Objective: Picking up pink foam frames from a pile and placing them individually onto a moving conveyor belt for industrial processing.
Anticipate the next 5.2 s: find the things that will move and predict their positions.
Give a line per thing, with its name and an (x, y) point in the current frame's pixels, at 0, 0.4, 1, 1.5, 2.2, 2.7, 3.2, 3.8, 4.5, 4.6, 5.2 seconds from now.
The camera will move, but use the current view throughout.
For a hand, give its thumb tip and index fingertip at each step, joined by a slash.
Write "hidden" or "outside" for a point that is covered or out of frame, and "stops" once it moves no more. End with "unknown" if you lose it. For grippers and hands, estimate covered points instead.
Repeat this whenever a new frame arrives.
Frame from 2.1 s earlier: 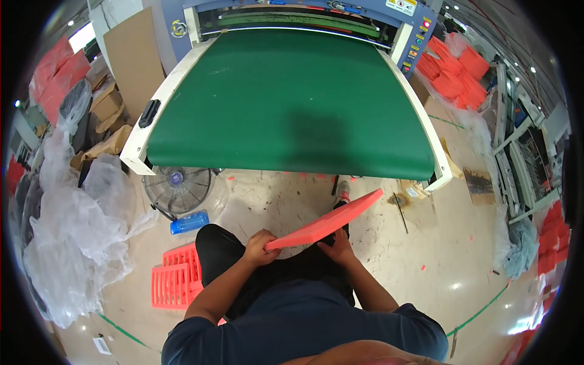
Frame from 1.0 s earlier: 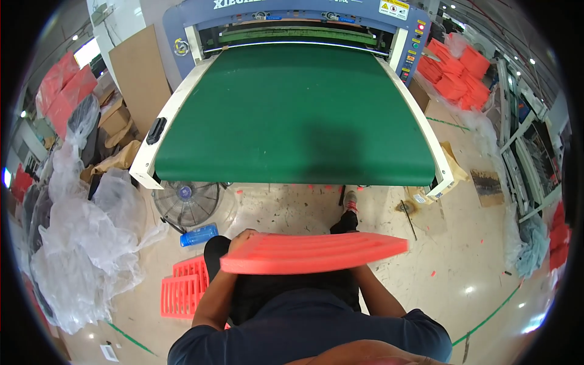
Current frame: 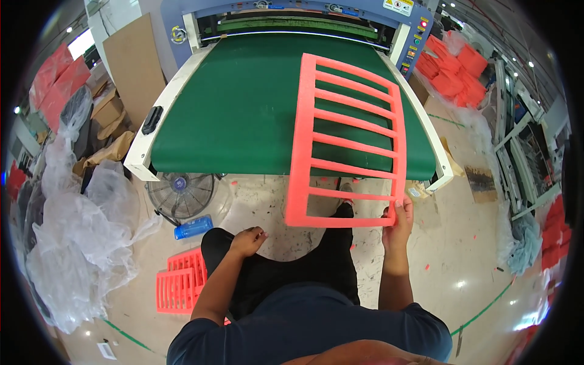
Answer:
pink slotted foam frame: (351, 139) (360, 133) (358, 118) (354, 103) (352, 96) (348, 97) (333, 51) stops
right hand: (399, 200)/(399, 194) (416, 180)/(416, 175) (421, 175)/(423, 169) (399, 161)/(403, 151) (391, 147)/(389, 137) (407, 156)/(412, 144) (394, 158)/(398, 148) (367, 120)/(373, 117) (355, 101)/(360, 106) (357, 116)/(366, 120) (360, 112)/(367, 115)

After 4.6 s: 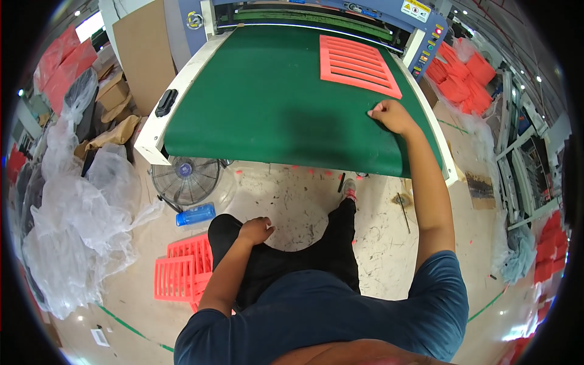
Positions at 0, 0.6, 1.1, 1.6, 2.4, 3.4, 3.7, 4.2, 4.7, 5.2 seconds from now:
pink slotted foam frame: (173, 278) (173, 278) (173, 278) (173, 278) (173, 278) (173, 278) (173, 278) (173, 277) (186, 263) (194, 257)
left hand: (274, 228)/(268, 225) (272, 229)/(265, 225) (271, 231)/(265, 226) (271, 231)/(265, 226) (271, 231)/(265, 227) (213, 234)/(217, 234) (203, 276)/(200, 281) (194, 288)/(197, 295) (221, 268)/(225, 282) (206, 266)/(218, 280)
right hand: (371, 114)/(379, 118) (373, 111)/(380, 114) (346, 143)/(343, 143) (318, 225)/(317, 223) (296, 265)/(300, 263) (239, 190)/(233, 186) (177, 136)/(180, 129) (156, 153)/(140, 150) (148, 171)/(137, 156) (151, 170)/(141, 154)

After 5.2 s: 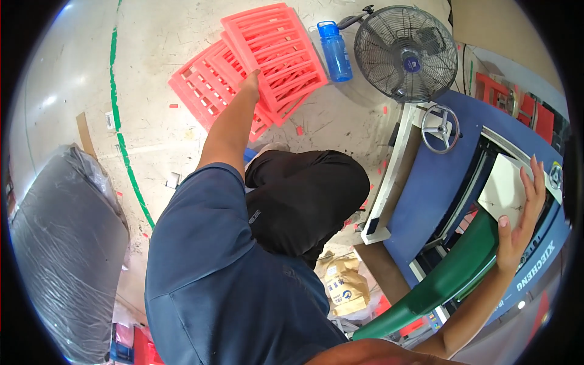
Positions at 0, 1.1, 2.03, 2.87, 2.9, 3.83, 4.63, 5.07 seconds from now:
pink slotted foam frame: (274, 53) (273, 65) (255, 83) (282, 60) (283, 56) (468, 352) outside outside
stack of pink foam frames: (272, 64) (272, 73) (255, 90) (276, 70) (277, 66) outside outside outside
left hand: (260, 71)/(240, 83) (261, 83)/(250, 83) (229, 104)/(232, 101) (246, 72)/(248, 66) (248, 71)/(252, 64) (403, 294)/(441, 222) (412, 332)/(410, 319) (396, 320)/(414, 290)
right hand: (502, 217)/(524, 169) (500, 214)/(521, 168) (504, 212)/(522, 171) (504, 210)/(520, 176) (503, 210)/(521, 175) outside/(427, 364) outside/(353, 364) outside/(355, 358)

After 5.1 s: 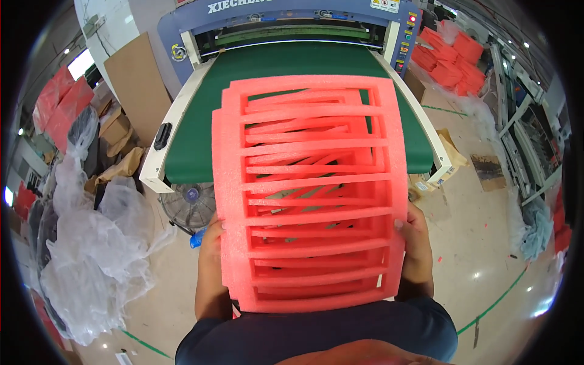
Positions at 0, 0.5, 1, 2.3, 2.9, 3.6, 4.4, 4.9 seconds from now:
pink slotted foam frame: (315, 187) (364, 121) (352, 94) (312, 43) stops
pink slotted foam frame: hidden (264, 184) (252, 186) (260, 190) (284, 190) stops
stack of pink foam frames: (301, 196) (269, 197) (261, 199) (267, 201) (286, 203) stops
left hand: (225, 226)/(235, 200) (188, 235)/(204, 213) (186, 240)/(201, 219) (194, 232)/(209, 211) (210, 243)/(227, 224) (206, 244)/(225, 226) (207, 244)/(226, 225) (204, 242)/(220, 224)
right hand: (394, 219)/(382, 201) (448, 154)/(432, 152) (382, 90)/(390, 91) (407, 106)/(420, 105) (406, 111)/(421, 109) (409, 115)/(420, 106) (408, 115)/(419, 107) unknown

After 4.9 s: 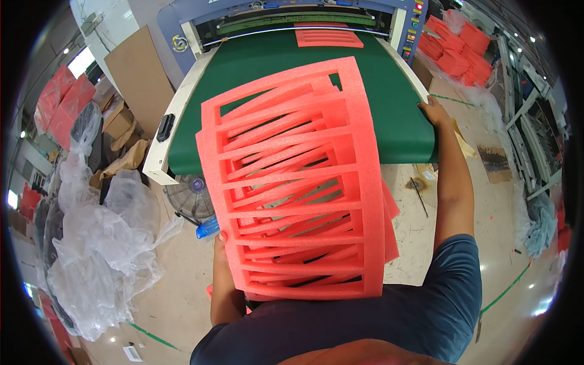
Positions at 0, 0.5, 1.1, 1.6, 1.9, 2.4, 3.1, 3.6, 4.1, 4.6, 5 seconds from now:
pink slotted foam frame: (292, 180) (292, 180) (293, 179) (293, 179) (296, 179) (298, 182) (385, 159) (399, 105) (377, 95) (369, 93) (368, 88)
stack of pink foam frames: (294, 193) (294, 192) (295, 192) (295, 192) (297, 191) (296, 193) (286, 194) (286, 190) (283, 189) stops
left hand: (213, 232)/(230, 214) (216, 232)/(233, 212) (221, 233)/(238, 214) (215, 230)/(232, 213) (219, 228)/(238, 212) (224, 230)/(245, 210) (230, 229)/(241, 208) stops

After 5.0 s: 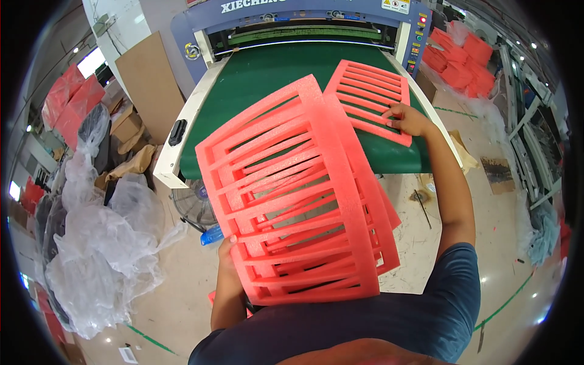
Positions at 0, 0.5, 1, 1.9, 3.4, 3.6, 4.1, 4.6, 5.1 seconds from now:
pink slotted foam frame: (370, 99) (364, 87) (364, 77) (335, 58) stops
right hand: (388, 128)/(385, 119) (402, 112)/(403, 106) (397, 104)/(406, 96) (426, 116)/(438, 124) (426, 119)/(440, 123) (426, 119)/(440, 123) (426, 119)/(440, 124) (426, 119)/(440, 123) (411, 144)/(411, 133)

